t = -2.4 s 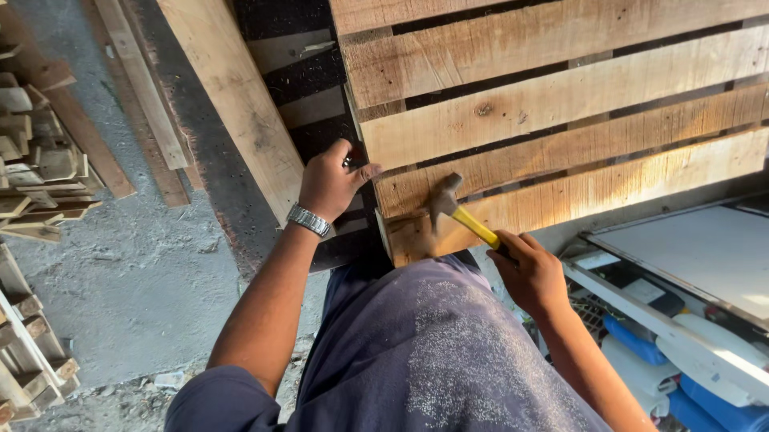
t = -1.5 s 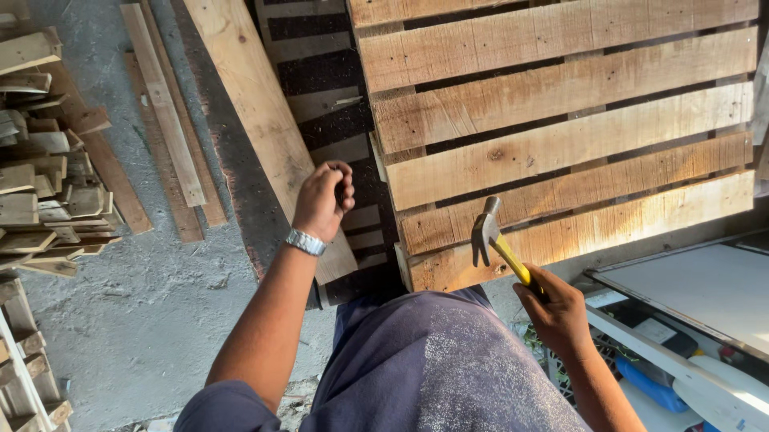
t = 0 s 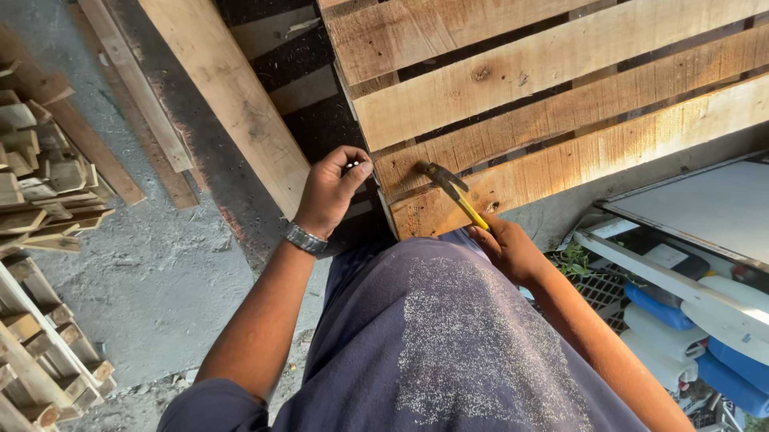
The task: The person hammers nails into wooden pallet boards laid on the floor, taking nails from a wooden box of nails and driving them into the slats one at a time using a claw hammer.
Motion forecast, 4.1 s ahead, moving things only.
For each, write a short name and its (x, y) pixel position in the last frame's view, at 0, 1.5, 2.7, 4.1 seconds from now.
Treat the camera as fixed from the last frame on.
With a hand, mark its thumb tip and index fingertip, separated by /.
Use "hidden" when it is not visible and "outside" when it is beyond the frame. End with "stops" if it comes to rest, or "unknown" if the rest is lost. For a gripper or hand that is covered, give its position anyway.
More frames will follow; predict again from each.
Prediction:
claw hammer with yellow handle: (464, 205) (454, 198) (451, 212) (442, 223)
handful of dark nails: (351, 164) (385, 170) hidden hidden
left hand: (369, 165)/(371, 166) (402, 170)/(400, 165) (409, 162)/(408, 159) (403, 161)/(403, 162)
right hand: (470, 230)/(471, 231) (460, 233)/(451, 246) (445, 250)/(439, 249) (445, 263)/(448, 265)

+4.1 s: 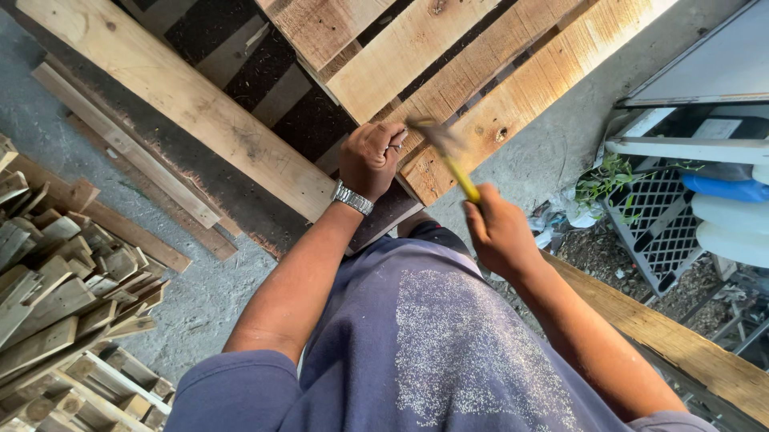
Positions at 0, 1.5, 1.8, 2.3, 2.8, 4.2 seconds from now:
claw hammer with yellow handle: (458, 172) (473, 138) (473, 142) (458, 187) (464, 183) (472, 168)
left hand: (399, 130)/(399, 130) (393, 144)/(389, 146) (395, 144)/(392, 148) (396, 142)/(394, 151) (396, 146)/(397, 133) (402, 141)/(395, 125)
right hand: (475, 208)/(480, 209) (479, 178)/(483, 179) (479, 181)/(484, 184) (467, 217)/(476, 223) (472, 218)/(481, 222) (485, 199)/(484, 198)

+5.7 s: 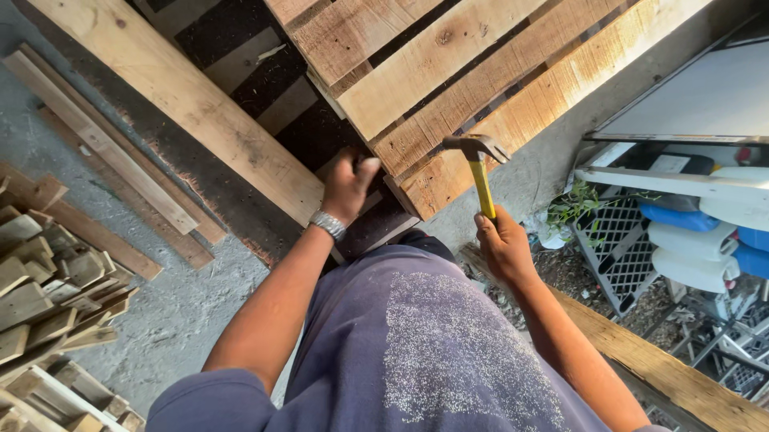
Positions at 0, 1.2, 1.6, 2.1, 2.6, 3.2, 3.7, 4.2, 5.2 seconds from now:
claw hammer with yellow handle: (481, 182) (464, 202) (466, 202) (467, 199) (458, 189) (447, 131) (446, 128) (455, 121) (428, 109)
handful of dark nails: hidden (334, 117) (336, 122) (318, 157) hidden hidden hidden hidden hidden
left hand: (376, 154)/(366, 166) (366, 141)/(334, 90) (367, 138)/(334, 86) (309, 136)/(318, 139) (363, 87)/(370, 88) (373, 92)/(374, 87) (371, 92)/(372, 87) (372, 118)/(357, 121) (378, 115)/(370, 134)
right hand: (481, 219)/(482, 226) (466, 232)/(469, 237) (467, 231)/(468, 238) (468, 230)/(470, 238) (462, 220)/(464, 230) (456, 178)/(461, 165) (443, 165)/(448, 156) (457, 165)/(461, 152) (446, 156)/(452, 156)

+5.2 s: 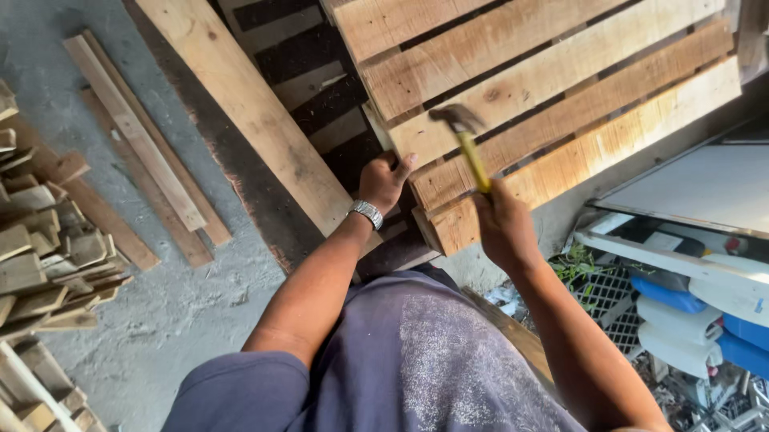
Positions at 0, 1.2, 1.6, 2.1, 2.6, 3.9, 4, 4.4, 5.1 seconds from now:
claw hammer with yellow handle: (471, 156) (458, 163) (451, 162) (473, 220) (471, 218) (476, 207) (472, 201) (433, 140) (437, 133)
handful of dark nails: hidden hidden hidden (354, 109) (352, 110) (341, 152) (348, 154) (350, 187) (318, 196)
left hand: (423, 153)/(409, 168) (420, 149)/(413, 153) (414, 154)/(408, 162) (389, 122)/(355, 64) (387, 126)/(362, 67) (337, 131)/(337, 129) (339, 129)/(341, 130) (341, 160)/(342, 162) (298, 175)/(304, 173)
right hand: (481, 201)/(486, 201) (473, 193)/(479, 196) (457, 194)/(469, 196) (470, 247)/(471, 252) (468, 244)/(471, 247) (475, 236)/(472, 242) (472, 232)/(471, 239) (447, 170)/(444, 167) (457, 160)/(456, 167)

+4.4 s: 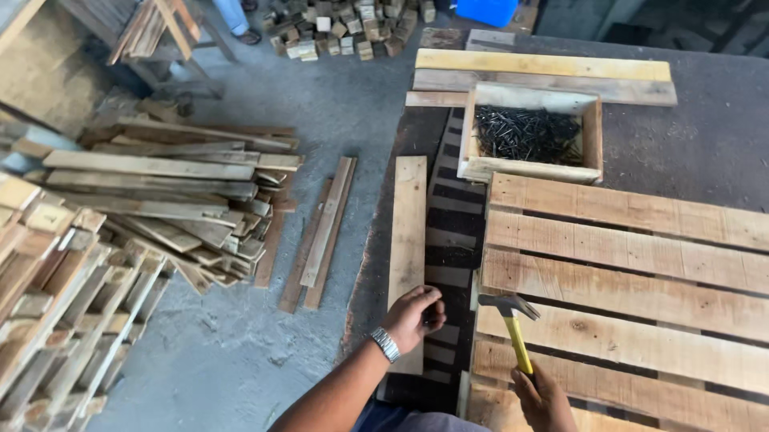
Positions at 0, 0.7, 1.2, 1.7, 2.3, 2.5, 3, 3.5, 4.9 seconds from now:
claw hammer with yellow handle: (517, 340) (519, 330) (535, 336) (559, 346) (557, 319) (565, 298) (569, 301) (570, 300) (591, 328)
handful of dark nails: (429, 316) (405, 304) (419, 305) (469, 263) hidden hidden hidden hidden hidden
left hand: (437, 293)/(436, 296) (404, 281)/(408, 284) (421, 289)/(426, 281) (487, 264)/(487, 264) (517, 262)/(517, 260) (518, 263)/(517, 260) (517, 264)/(515, 261) (503, 280)/(475, 270) (501, 274)/(487, 277)
right hand: (514, 372)/(515, 370) (524, 362)/(521, 370) (537, 368)/(535, 378) (551, 377)/(546, 385) (551, 358)/(557, 352) (558, 338)/(567, 321) (555, 330)/(564, 320) (558, 332)/(565, 325) (553, 328)/(561, 336)

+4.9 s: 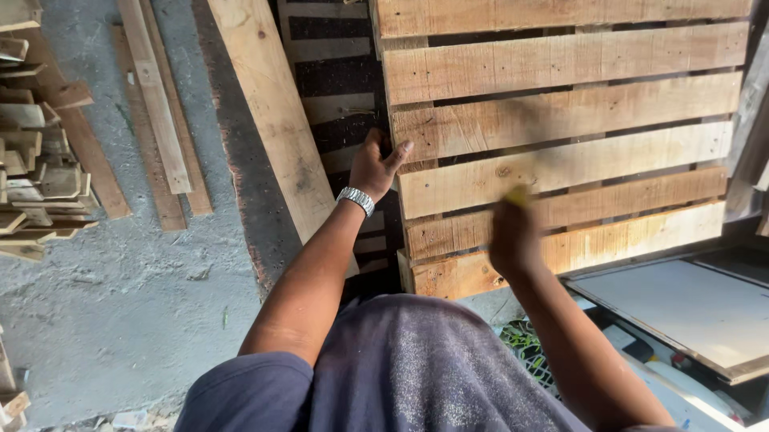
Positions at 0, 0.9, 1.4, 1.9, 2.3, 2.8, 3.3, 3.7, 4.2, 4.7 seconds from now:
claw hammer with yellow handle: (521, 182) (470, 152) (478, 192) (476, 189) (471, 184) (477, 109) (477, 97) (487, 99) (486, 135) (471, 121)
handful of dark nails: hidden hidden (344, 163) (373, 106) hidden hidden hidden hidden hidden hidden
single dark nail: hidden hidden hidden (382, 78) (422, 49) (421, 52) (421, 55) stops
left hand: (415, 140)/(395, 141) (411, 137)/(393, 136) (342, 142)/(343, 134) (381, 74)/(380, 77) (426, 44)/(419, 47) (421, 51)/(417, 51) (424, 54)/(419, 52) (417, 49)/(411, 46) (403, 77)/(396, 84) (404, 75)/(396, 86)
right hand: (484, 194)/(492, 198) (473, 197)/(481, 203) (474, 224)/(475, 234) (473, 219)/(470, 231) (470, 216)/(468, 226) (483, 151)/(482, 149) (480, 140)/(484, 142) (479, 144)/(479, 153) (481, 164)/(485, 170) (479, 159)/(484, 167)

